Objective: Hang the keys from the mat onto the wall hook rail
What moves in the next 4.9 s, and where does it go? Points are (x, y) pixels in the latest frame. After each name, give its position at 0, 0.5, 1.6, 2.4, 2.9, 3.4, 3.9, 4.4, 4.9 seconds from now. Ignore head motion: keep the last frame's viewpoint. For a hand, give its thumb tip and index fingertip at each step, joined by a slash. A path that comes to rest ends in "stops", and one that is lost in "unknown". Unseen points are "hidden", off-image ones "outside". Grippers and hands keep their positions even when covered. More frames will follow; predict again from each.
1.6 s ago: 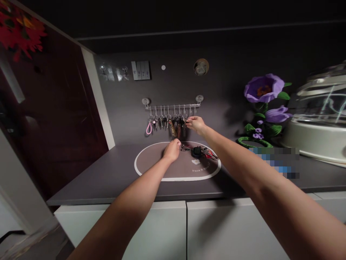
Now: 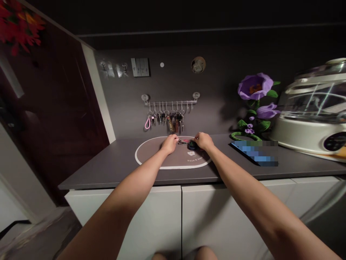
key bunch with black fob, red tag and cord loop: (192, 145) (192, 145) (184, 139) (177, 139) (177, 139) (183, 134) (187, 119) (186, 116) (186, 120)
left hand: (177, 139)/(178, 141) (179, 139)/(180, 142) (180, 132)/(181, 133) (178, 126)/(177, 128) (178, 127)/(178, 128) (173, 129)/(175, 133) (176, 133)/(178, 137) stops
right hand: (193, 139)/(194, 139) (193, 139)/(191, 138) (187, 129)/(187, 126) (183, 132)/(182, 131) (182, 130)/(182, 130) (187, 123)/(188, 125) (190, 108)/(191, 112) (189, 107)/(189, 108) (189, 110)/(189, 112)

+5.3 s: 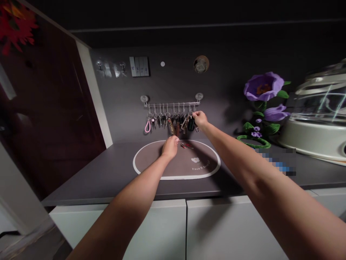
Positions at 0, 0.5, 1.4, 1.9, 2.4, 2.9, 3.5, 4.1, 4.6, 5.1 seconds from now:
small red key set: (186, 146) (186, 146) (182, 145) (181, 144) (181, 139) (182, 138) (189, 134) (199, 118) (197, 118) (195, 118)
left hand: (176, 140)/(179, 143) (176, 140)/(179, 143) (176, 142)/(178, 143) (178, 138)/(181, 140) (179, 135)/(180, 137) (178, 134)/(179, 135) (179, 137)/(180, 139) (178, 140)/(181, 143) (178, 141)/(180, 143) (182, 141)/(178, 135)
right hand: (191, 113)/(193, 115) (192, 127)/(192, 126) (184, 143)/(183, 144) (183, 139)/(183, 140) (183, 135)/(182, 134) (182, 134)/(183, 134) (190, 127)/(191, 129) (199, 111)/(200, 111) (197, 114)/(197, 112) (200, 122)/(200, 121)

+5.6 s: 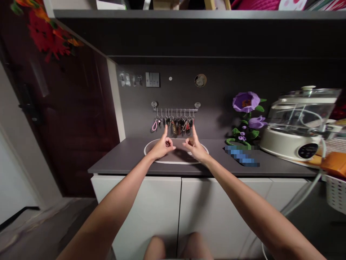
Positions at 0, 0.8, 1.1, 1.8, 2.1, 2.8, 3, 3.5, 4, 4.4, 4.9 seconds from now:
key bunch with black fob, red tag and cord loop: (187, 126) (187, 126) (187, 126) (183, 123) (183, 121) (184, 108) (180, 120) (181, 144) stops
small red key set: (191, 123) (191, 123) (192, 124) (188, 122) (189, 119) (190, 106) (189, 117) (187, 145) (189, 143) stops
keys with pink loop strap: (155, 126) (155, 126) (157, 123) (166, 123) (167, 121) (172, 108) (168, 120) (153, 144) (151, 148) stops
small bunch of silver keys: (163, 122) (163, 122) (163, 122) (169, 120) (170, 119) (166, 132) (165, 136) (162, 146) stops
key bunch with brown leather straps: (175, 128) (175, 128) (175, 128) (176, 126) (175, 126) (179, 111) (173, 124) (171, 144) stops
dark key bunch on ring: (182, 123) (182, 123) (182, 123) (181, 123) (181, 121) (183, 109) (179, 121) (179, 147) stops
left hand: (175, 148)/(166, 126) (162, 134)/(154, 124) (162, 121)/(158, 119) (164, 113)/(170, 116) (163, 112)/(171, 114) (168, 103)/(171, 102) (168, 115)/(169, 114) (161, 139)/(161, 140) (159, 142)/(161, 142) (161, 140)/(161, 141) (164, 135)/(160, 139)
right hand: (184, 144)/(194, 126) (190, 130)/(193, 126) (191, 119)/(195, 118) (191, 115)/(185, 117) (190, 114)/(183, 116) (192, 102)/(187, 101) (184, 115)/(182, 116) (182, 139)/(186, 140) (176, 119)/(178, 122) (180, 117)/(182, 122) (184, 139)/(186, 141)

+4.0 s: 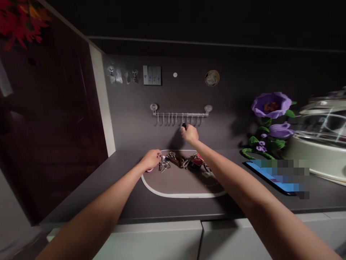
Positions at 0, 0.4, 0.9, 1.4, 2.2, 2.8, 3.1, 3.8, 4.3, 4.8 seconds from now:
keys with pink loop strap: (150, 168) (154, 168) (154, 168) (154, 168) (154, 168) (154, 168) (153, 167) (154, 165) (156, 160) (158, 156)
left hand: (160, 158)/(162, 157) (163, 155)/(163, 155) (172, 152)/(165, 158) (148, 151)/(150, 174) (164, 139)/(161, 144) (159, 153)/(160, 154) (160, 155)/(161, 156) (160, 151)/(161, 153) (160, 145)/(160, 146) (159, 141)/(160, 142)
right hand: (182, 127)/(183, 130) (188, 124)/(190, 131) (198, 157)/(201, 158) (204, 153)/(202, 176) (170, 140)/(171, 144) (167, 152)/(163, 151) (167, 153)/(164, 153) (167, 153)/(163, 153) (164, 149)/(163, 148) (162, 145)/(162, 146)

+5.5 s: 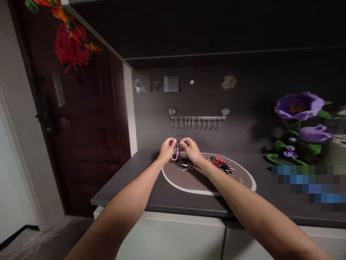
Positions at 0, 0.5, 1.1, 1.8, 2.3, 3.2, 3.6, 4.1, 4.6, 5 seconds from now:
keys with pink loop strap: (176, 152) (174, 135) (170, 133) (173, 136) stops
single silver key on ring: hidden hidden hidden hidden hidden (178, 161) (177, 162) (178, 158) (180, 156) (181, 154)
left hand: (176, 140)/(177, 141) (167, 139)/(169, 143) (171, 141)/(172, 146) (171, 141)/(172, 145) (174, 145)/(175, 148) (177, 159)/(179, 159) (177, 157)/(178, 159) (179, 152)/(178, 153) (181, 149)/(179, 150) (182, 149)/(180, 149)
right hand: (180, 142)/(181, 144) (179, 127)/(179, 127) (176, 126)/(175, 125) (177, 131)/(176, 130) (180, 135)/(180, 134) (183, 159)/(179, 159) (183, 159)/(180, 161) (182, 158)/(179, 158) (181, 152)/(181, 152) (182, 151)/(183, 152)

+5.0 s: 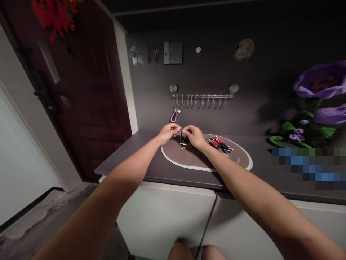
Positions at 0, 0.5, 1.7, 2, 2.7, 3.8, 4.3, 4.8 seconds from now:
single silver key on ring: (181, 134) (185, 122) (182, 109) stops
small bunch of silver keys: (184, 145) (184, 145) (184, 145) (184, 145) (185, 145) (184, 137) (185, 135) (188, 120)
left hand: (182, 128)/(181, 129) (179, 128)/(179, 133) (177, 128)/(177, 132) (178, 130)/(179, 132) (187, 145)/(189, 145) (186, 129)/(185, 130) (185, 127)/(185, 128) (180, 128)/(181, 132)
right hand: (183, 130)/(183, 132) (187, 118)/(187, 120) (184, 109)/(183, 107) (184, 112)/(185, 110) (193, 137)/(189, 136) (188, 132)/(186, 133) (189, 130)/(188, 132) (191, 113)/(192, 115)

